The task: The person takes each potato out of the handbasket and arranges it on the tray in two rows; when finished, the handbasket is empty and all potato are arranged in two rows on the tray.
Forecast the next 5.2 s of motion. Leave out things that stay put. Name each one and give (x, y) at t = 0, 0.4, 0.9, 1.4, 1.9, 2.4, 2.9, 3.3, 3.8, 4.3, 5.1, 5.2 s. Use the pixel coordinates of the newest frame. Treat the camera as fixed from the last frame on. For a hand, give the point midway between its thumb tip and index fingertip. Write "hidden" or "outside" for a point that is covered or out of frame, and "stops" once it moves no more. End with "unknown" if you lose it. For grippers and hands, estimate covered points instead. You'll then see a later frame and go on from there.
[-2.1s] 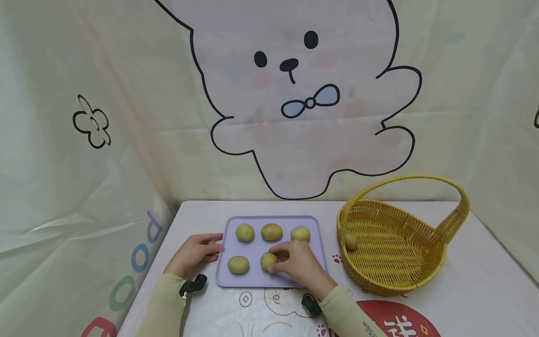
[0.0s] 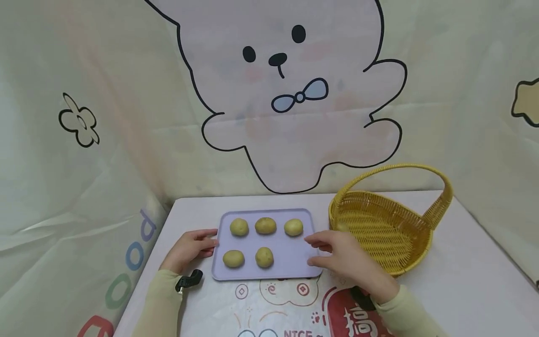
small yellow potato: (342, 231) (342, 231) (342, 231) (343, 231) (342, 231) (346, 226) (358, 229) (324, 247) (295, 246) stops
right hand: (310, 254) (354, 234) (351, 226) (347, 231) (345, 232) (350, 228) (360, 232) (327, 249) (299, 249) stops

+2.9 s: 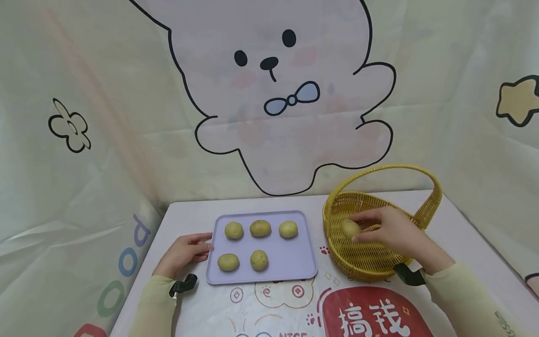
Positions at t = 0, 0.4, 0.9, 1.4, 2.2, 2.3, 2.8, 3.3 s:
small yellow potato: (350, 229) (317, 247) (289, 248) stops
right hand: (353, 232) (320, 250) (293, 251) (291, 253) stops

